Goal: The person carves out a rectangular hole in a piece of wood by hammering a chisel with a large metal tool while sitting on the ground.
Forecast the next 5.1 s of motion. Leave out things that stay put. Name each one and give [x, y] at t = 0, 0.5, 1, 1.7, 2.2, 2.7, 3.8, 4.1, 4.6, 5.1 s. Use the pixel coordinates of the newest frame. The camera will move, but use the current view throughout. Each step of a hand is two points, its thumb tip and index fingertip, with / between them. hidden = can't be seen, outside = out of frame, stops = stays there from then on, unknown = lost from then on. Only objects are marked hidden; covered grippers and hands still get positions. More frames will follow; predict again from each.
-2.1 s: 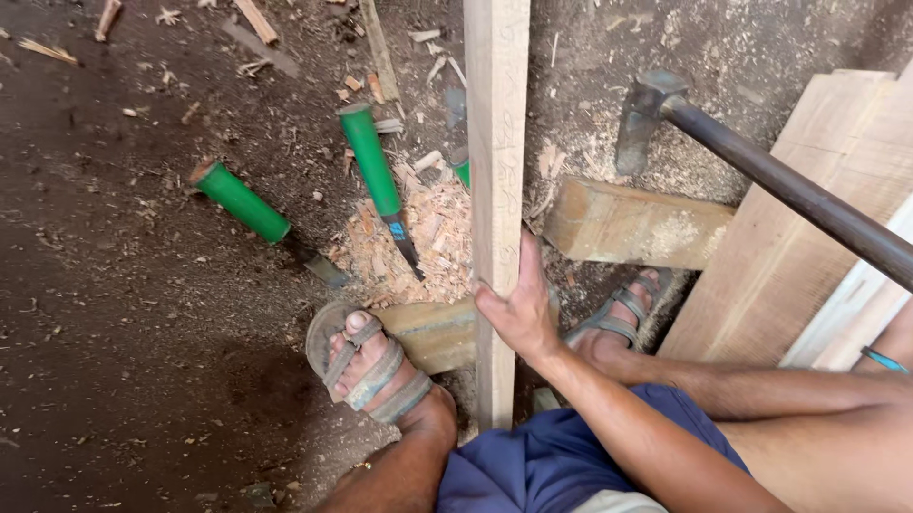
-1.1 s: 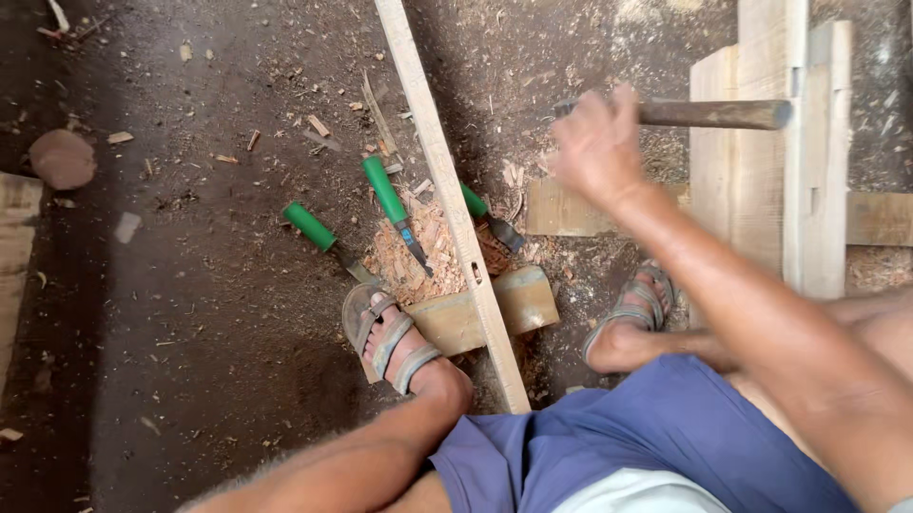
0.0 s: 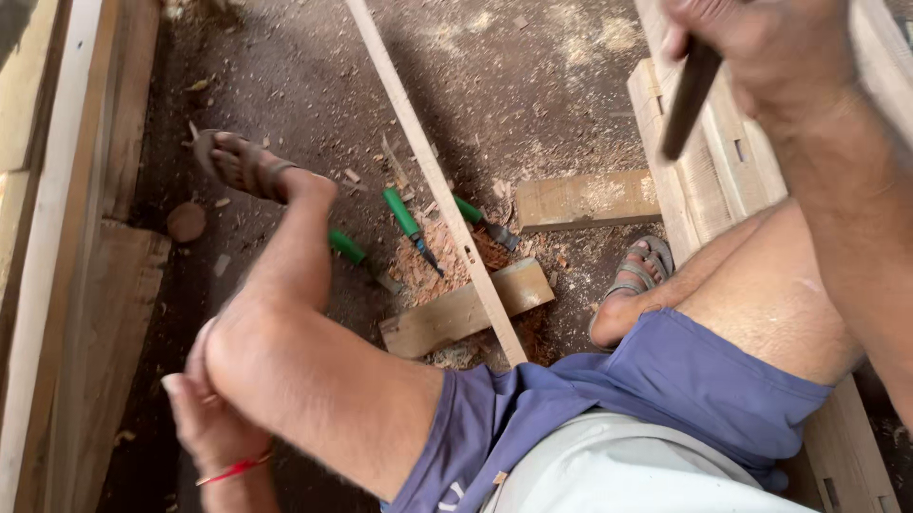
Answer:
metal adze hammer with dark handle: hidden [609, 115] [573, 128] [599, 131] [597, 126] [581, 125] [578, 118] [575, 122] [578, 138] [600, 118]
green-handled narrow chisel: [409, 227] [409, 227] [379, 232] [363, 187] [395, 230] [402, 237] [411, 230] [418, 239] [414, 254] [433, 256]
left hand: [161, 354]/[203, 313] [391, 201]/[373, 191] [385, 225]/[351, 207] [388, 186]/[382, 178] [428, 226]/[417, 224] [437, 234]/[420, 231] [440, 225]/[427, 220] [446, 238]/[432, 230] [439, 249]/[427, 242] [461, 262]/[447, 253]

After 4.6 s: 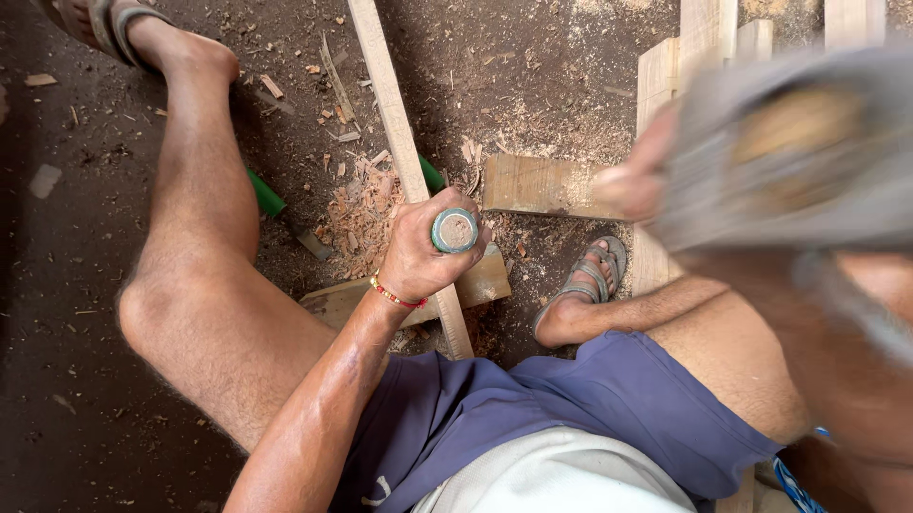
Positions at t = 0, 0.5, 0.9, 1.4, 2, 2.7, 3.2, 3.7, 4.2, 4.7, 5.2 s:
metal adze hammer with dark handle: [770, 171] [811, 155] [744, 126] [692, 208] [668, 193] [676, 143] [676, 145] [674, 147] [669, 152] [641, 175] [577, 184]
green-handled narrow chisel: [452, 235] [467, 240] [462, 251] [468, 255] [439, 212] [437, 210] [438, 210] [442, 210] [450, 210] [463, 216] [448, 235]
left hand: [485, 236]/[472, 225] [504, 256]/[486, 240] [495, 267]/[481, 249] [501, 266]/[484, 246] [490, 221]/[463, 216] [478, 212]/[462, 201] [478, 214]/[466, 203] [479, 213]/[467, 200] [481, 225]/[474, 212] [491, 227]/[484, 208] [475, 239]/[468, 219]
right hand: [616, 184]/[627, 170] [608, 190]/[611, 151] [560, 204]/[566, 182] [526, 231]/[537, 219] [574, 182]/[598, 177] [600, 139]/[626, 137] [599, 140]/[622, 137] [591, 146]/[616, 140] [586, 152]/[611, 148] [545, 182]/[569, 176] [542, 227]/[546, 184]

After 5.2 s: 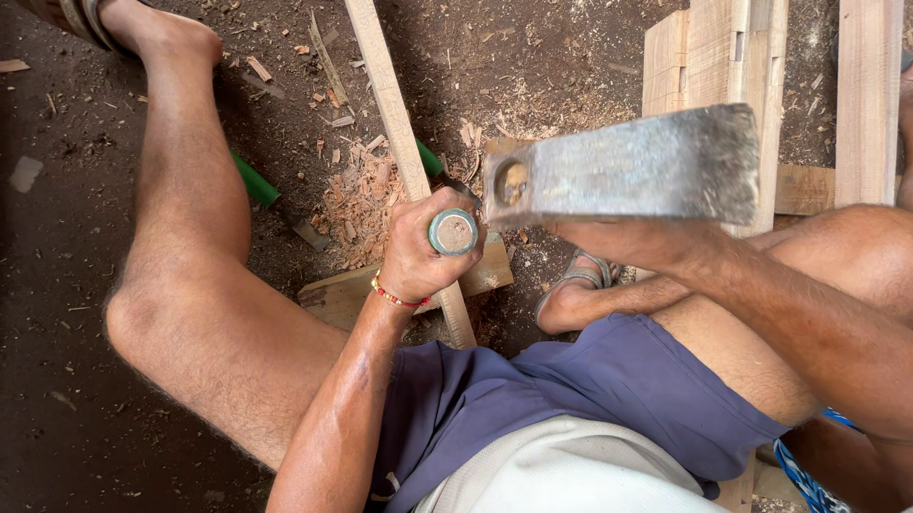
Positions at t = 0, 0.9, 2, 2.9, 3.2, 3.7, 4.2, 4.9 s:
metal adze hammer with dark handle: [585, 178] [575, 198] [597, 219] [680, 143] [680, 143] [679, 147] [672, 146] [668, 147]
green-handled narrow chisel: [451, 235] [449, 246] [440, 207] [470, 187] [483, 184] [489, 189] [492, 196] [490, 198]
left hand: [479, 238]/[470, 218] [485, 246]/[483, 221] [466, 219]/[459, 200] [501, 203]/[497, 167] [513, 198]/[508, 163] [509, 211]/[512, 172] [508, 219]/[512, 180] [505, 221]/[509, 181]
right hand: [549, 226]/[551, 179] [546, 225]/[540, 191] [544, 261]/[548, 201] [616, 150]/[640, 139] [614, 148]/[642, 140] [608, 151]/[636, 141] [603, 151]/[628, 141] [598, 152]/[623, 140]

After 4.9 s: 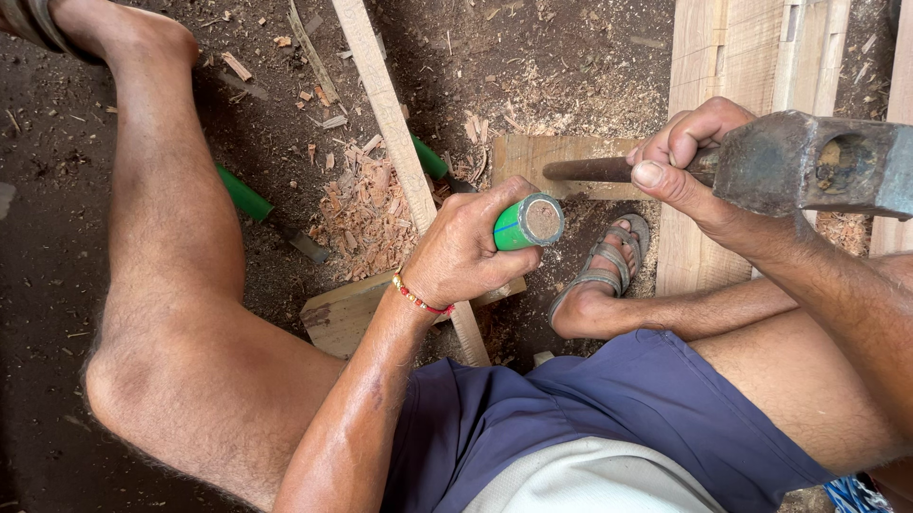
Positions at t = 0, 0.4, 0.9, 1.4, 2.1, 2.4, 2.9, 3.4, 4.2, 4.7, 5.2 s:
metal adze hammer with dark handle: [736, 168] [735, 170] [745, 175] [685, 222] [661, 291] [754, 170] [779, 128] [774, 132] [757, 149] [725, 175] [453, 220]
green-handled narrow chisel: [514, 229] [515, 231] [513, 248] [498, 253] [464, 251] [400, 246] [349, 318] stops
left hand: [533, 257]/[537, 210] [534, 258]/[539, 213] [534, 280]/[540, 231] [520, 282]/[522, 247] [494, 265]/[487, 241] [475, 218]/[433, 216] [363, 305]/[328, 311] [364, 314]/[329, 317] [360, 312]/[328, 318] [370, 311]/[339, 312] [394, 306]/[356, 247]
right hand: [645, 171]/[677, 156] [642, 172]/[676, 160] [630, 178]/[662, 167] [603, 242]/[612, 232] [609, 355]/[600, 281] [647, 175]/[676, 166] [681, 124]/[721, 112] [673, 132]/[713, 120] [645, 160]/[684, 144] [602, 196]/[624, 176] [508, 219]/[520, 202]

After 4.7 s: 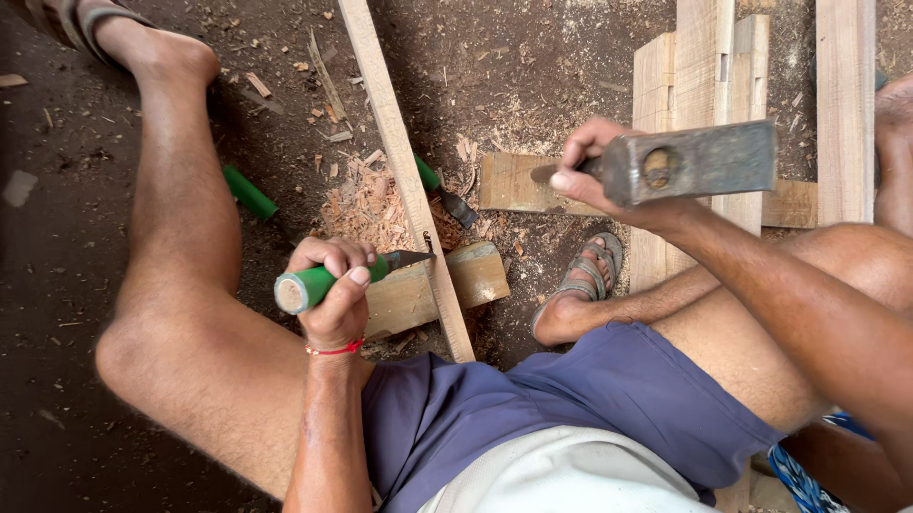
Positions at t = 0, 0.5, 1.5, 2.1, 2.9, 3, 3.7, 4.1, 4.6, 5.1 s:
metal adze hammer with dark handle: [645, 167] [430, 197] [544, 183] [572, 200] [660, 193] [661, 190] [682, 139] [680, 135] [676, 136] [671, 134]
green-handled narrow chisel: [349, 276] [346, 294] [424, 258] [435, 236] [450, 205] [440, 210] [430, 170] [406, 156] [400, 159] [423, 141]
left hand: [362, 273]/[336, 273] [384, 283]/[354, 234] [460, 241]/[444, 245] [471, 246]/[459, 230] [491, 196]/[469, 200] [488, 202]/[465, 207] [464, 143]/[432, 133] [425, 125]/[407, 117] [420, 118]/[395, 117] [457, 121]/[434, 115]
right hand: [552, 186]/[570, 170] [475, 199]/[484, 186] [494, 169]/[478, 171] [534, 199]/[515, 198] [585, 184]/[609, 184] [583, 177]/[607, 177] [604, 139]/[632, 136] [607, 138]/[634, 131] [605, 139]/[631, 132] [597, 137]/[624, 130]

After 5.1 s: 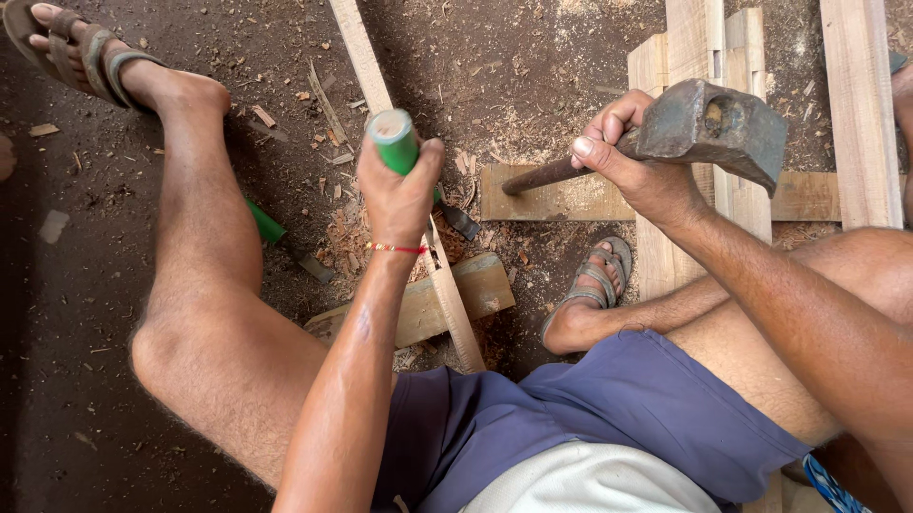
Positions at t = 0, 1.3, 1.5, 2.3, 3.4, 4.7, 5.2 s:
metal adze hammer with dark handle: [659, 137] [551, 212] [587, 176] [580, 209] [582, 265] [662, 158] [647, 159]
green-handled narrow chisel: [404, 160] [425, 223] [442, 214] [450, 215] [446, 225] [464, 307] [463, 301]
left hand: [437, 137]/[413, 133] [478, 223]/[460, 209] [482, 226]/[463, 215] [494, 228]/[495, 196] [482, 229]/[470, 215] [524, 312]/[495, 307] [521, 308]/[490, 303]
right hand: [581, 144]/[609, 136] [540, 196]/[551, 188] [550, 205]/[554, 189] [527, 206]/[527, 183] [535, 273]/[538, 226] [585, 165]/[598, 152] [574, 168]/[584, 151]

